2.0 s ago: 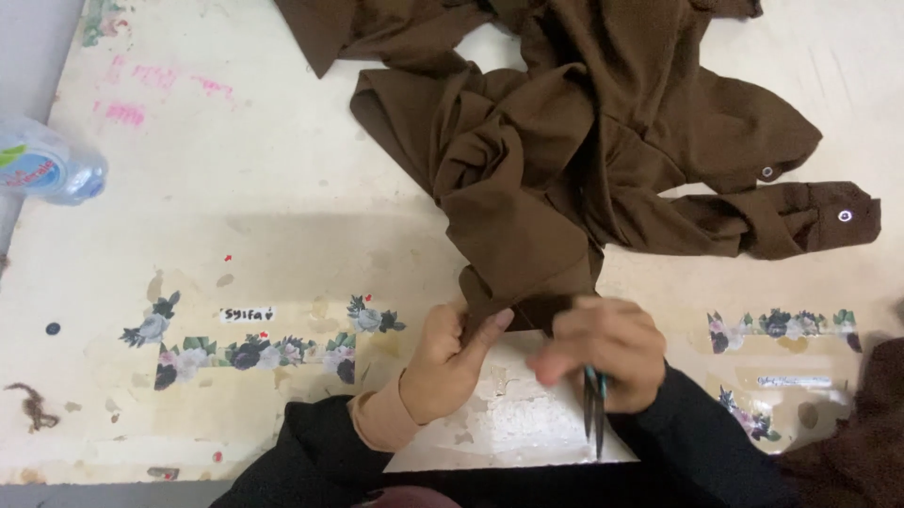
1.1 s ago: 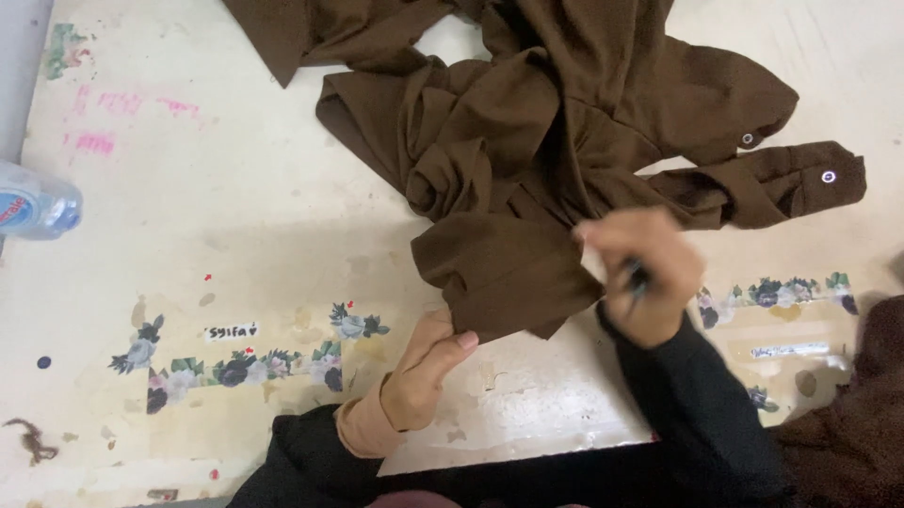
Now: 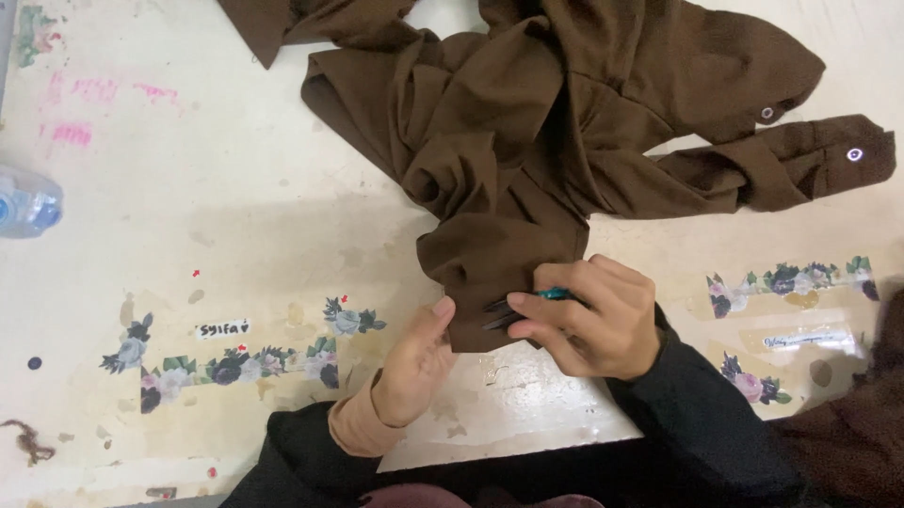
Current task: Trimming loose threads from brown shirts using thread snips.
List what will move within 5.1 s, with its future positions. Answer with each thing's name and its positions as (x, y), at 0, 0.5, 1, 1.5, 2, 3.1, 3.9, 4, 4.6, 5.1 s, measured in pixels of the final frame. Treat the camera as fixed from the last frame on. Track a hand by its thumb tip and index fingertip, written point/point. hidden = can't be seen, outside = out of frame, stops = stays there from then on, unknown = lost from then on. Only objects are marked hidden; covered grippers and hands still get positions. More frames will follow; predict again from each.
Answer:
brown button-up shirt: (551, 141) (548, 143) (552, 142) (550, 150) (545, 151) (547, 155) (571, 149) (569, 143) (584, 137) (569, 142)
teal-handled thread snips: (530, 303) (523, 304) (611, 287) (570, 284) (516, 301) (521, 304) (634, 246) (635, 243) (634, 233) (648, 229)
left hand: (448, 299)/(495, 285) (454, 297)/(501, 283) (415, 291)/(457, 283) (486, 311)/(480, 307) (485, 314)/(480, 312) (484, 317)/(468, 352) (513, 315)/(461, 321) (493, 299)/(471, 310) (477, 329)/(473, 268) (420, 276)/(435, 237)
right hand: (513, 329)/(517, 297) (511, 317)/(510, 302) (572, 273)/(549, 282) (524, 276)/(546, 280) (510, 313)/(517, 288) (509, 311)/(512, 300) (584, 225)/(576, 223) (593, 219)/(575, 218) (637, 187)/(587, 172) (620, 213)/(607, 237)

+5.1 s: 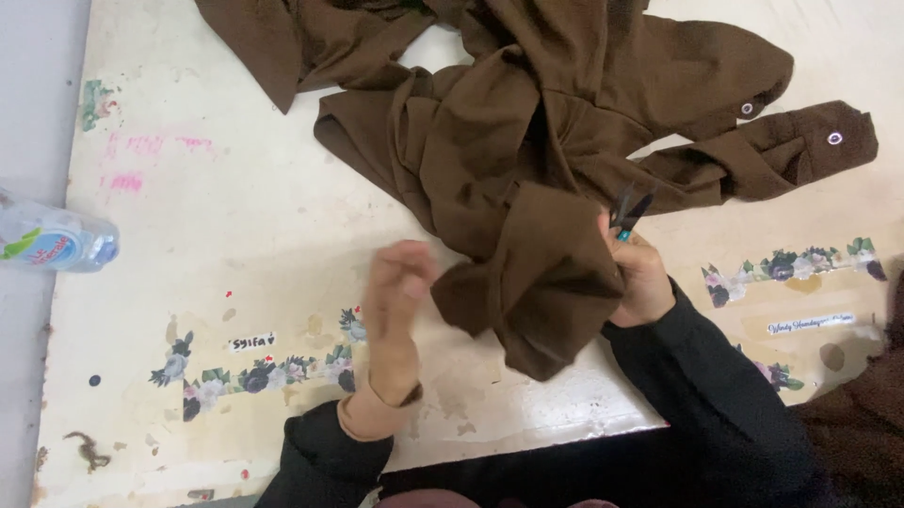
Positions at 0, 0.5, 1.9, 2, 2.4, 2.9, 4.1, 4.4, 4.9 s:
brown button-up shirt: (544, 155) (535, 161) (538, 161) (541, 161) (542, 160) (542, 154) (529, 161) stops
teal-handled thread snips: (624, 226) (595, 253) (528, 295) (531, 300) (538, 296) (584, 263) (560, 306) (582, 309) (556, 302)
left hand: (411, 278)/(425, 246) (422, 269)/(439, 317) (480, 319)/(483, 332) (481, 318)/(483, 332) (480, 315)/(481, 327) (455, 284)/(451, 286) (486, 317)/(486, 313) (471, 328)/(462, 339) (469, 346)/(456, 363)
right hand: (597, 214)/(588, 237) (564, 255)/(550, 251) (516, 313)/(493, 285) (513, 318)/(492, 287) (517, 312)/(504, 288) (533, 254)/(538, 264) (503, 315)/(503, 317) (538, 343)/(526, 321) (535, 337)/(534, 279)

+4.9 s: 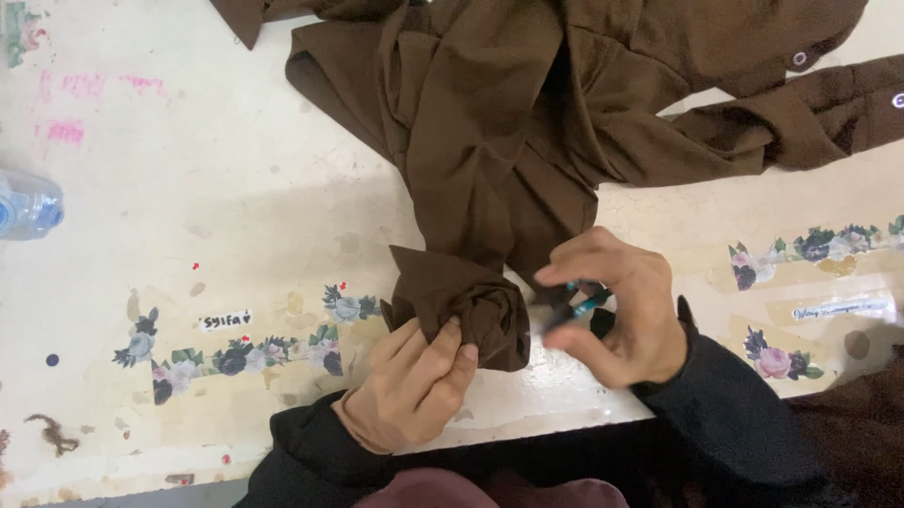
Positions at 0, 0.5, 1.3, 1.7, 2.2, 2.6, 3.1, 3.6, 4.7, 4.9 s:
brown button-up shirt: (544, 127) (543, 128) (545, 127) (547, 125) (554, 129) (561, 125) (574, 129) (589, 122) (594, 98) (573, 106)
teal-handled thread snips: (576, 303) (529, 309) (573, 316) (577, 307) (580, 274) (572, 285) (652, 229) (643, 225) (610, 215) (612, 238)
left hand: (468, 346)/(453, 364) (476, 349)/(462, 362) (493, 319)/(452, 348) (498, 337)/(477, 346) (440, 382)/(422, 379) (479, 313)/(477, 282) (479, 322)/(477, 294) (379, 285)/(382, 209) (496, 239)/(515, 249) (500, 265)/(503, 280)
right hand: (550, 346)/(549, 273) (513, 333)/(510, 303) (517, 316)/(515, 297) (526, 304)/(523, 316) (528, 295)/(546, 310) (502, 296)/(507, 310) (589, 208)/(586, 242) (613, 178)/(630, 220) (576, 197)/(585, 186) (571, 215)/(587, 208)

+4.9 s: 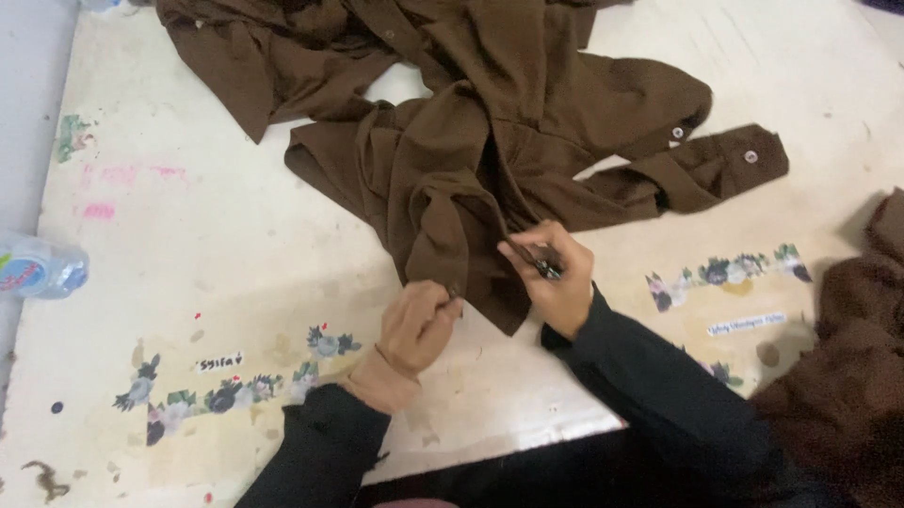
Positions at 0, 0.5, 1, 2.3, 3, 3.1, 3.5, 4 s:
brown button-up shirt: (494, 167) (492, 162) (492, 154) (501, 154) (498, 151) stops
teal-handled thread snips: (537, 261) (544, 301) (514, 276) (514, 277) (523, 297) (517, 298) (529, 268) (518, 301)
left hand: (452, 287)/(456, 300) (456, 301)/(452, 321) (472, 278)/(455, 274) (478, 285)/(479, 274) (459, 278)/(458, 286) (459, 273)/(458, 284) (482, 302)/(485, 264) (439, 257)/(428, 287)
right hand: (505, 246)/(514, 239) (487, 278)/(494, 275) (483, 271)/(476, 264) (479, 282)/(478, 280) (488, 284)/(472, 283) (482, 285)/(470, 286) (497, 265)/(496, 252) (473, 312)/(471, 273)

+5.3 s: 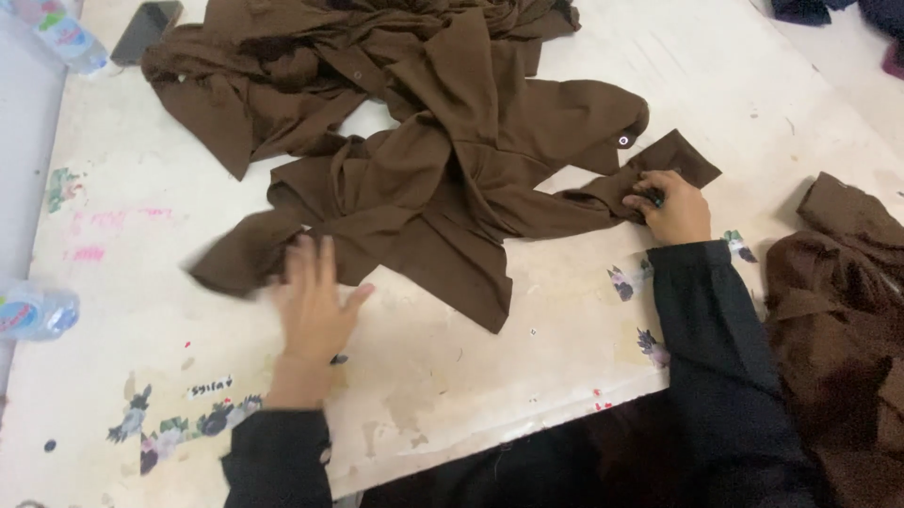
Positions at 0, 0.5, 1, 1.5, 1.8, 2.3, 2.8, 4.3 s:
brown button-up shirt: (452, 183) (434, 231) (402, 237) (420, 230) (400, 276) (408, 251) (402, 249) (386, 242)
teal-handled thread snips: (654, 199) (850, 210) (653, 189) (697, 131) (735, 81) (524, 282) (480, 394) (487, 309)
left hand: (363, 278)/(320, 241) (133, 304)/(56, 319) (249, 286)/(239, 257) (110, 227)/(72, 155) (225, 226)/(149, 127) (462, 282)/(510, 298) (402, 263)/(435, 257) (401, 284)/(414, 257)
right hand: (625, 200)/(637, 186) (838, 186)/(873, 179) (622, 167)/(619, 175) outside (720, 79)/(676, 52) (515, 281)/(506, 257) (439, 374)/(458, 375) (452, 320)/(453, 322)

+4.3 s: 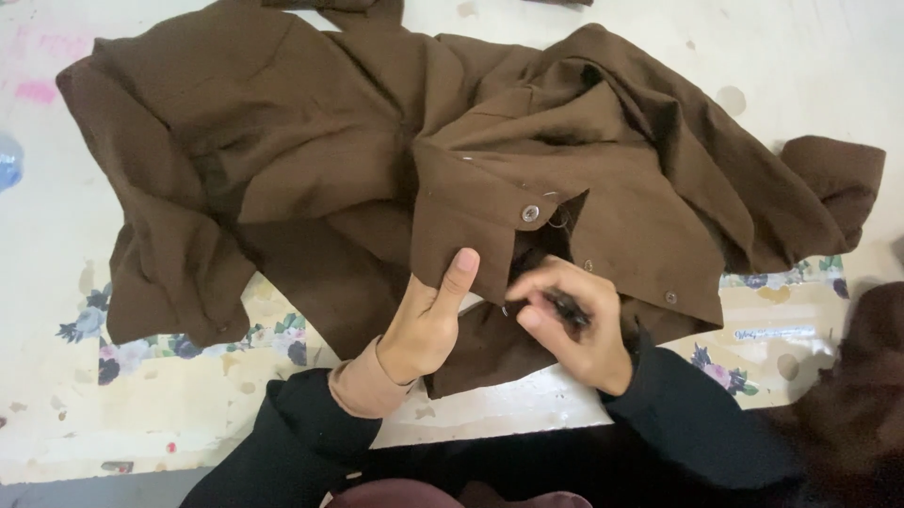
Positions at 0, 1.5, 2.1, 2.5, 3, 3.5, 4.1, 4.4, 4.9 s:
brown button-up shirt: (452, 183) (473, 200) stops
teal-handled thread snips: (568, 309) (670, 323) (584, 269) (585, 266) (574, 271) (569, 271) (586, 266) (574, 272) (595, 308)
left hand: (461, 249)/(482, 211) (481, 267)/(485, 224) (519, 280)/(526, 278) (521, 277)/(526, 275) (514, 281)/(507, 259) (518, 284)/(511, 267) (519, 279)/(526, 282) stops
right hand: (520, 314)/(514, 310) (613, 344)/(594, 311) (560, 286)/(565, 258) (561, 276)/(568, 253) (554, 286)/(556, 260) (555, 275)/(556, 270) (566, 284)/(574, 257) (556, 286)/(560, 263) (554, 308)/(574, 271)

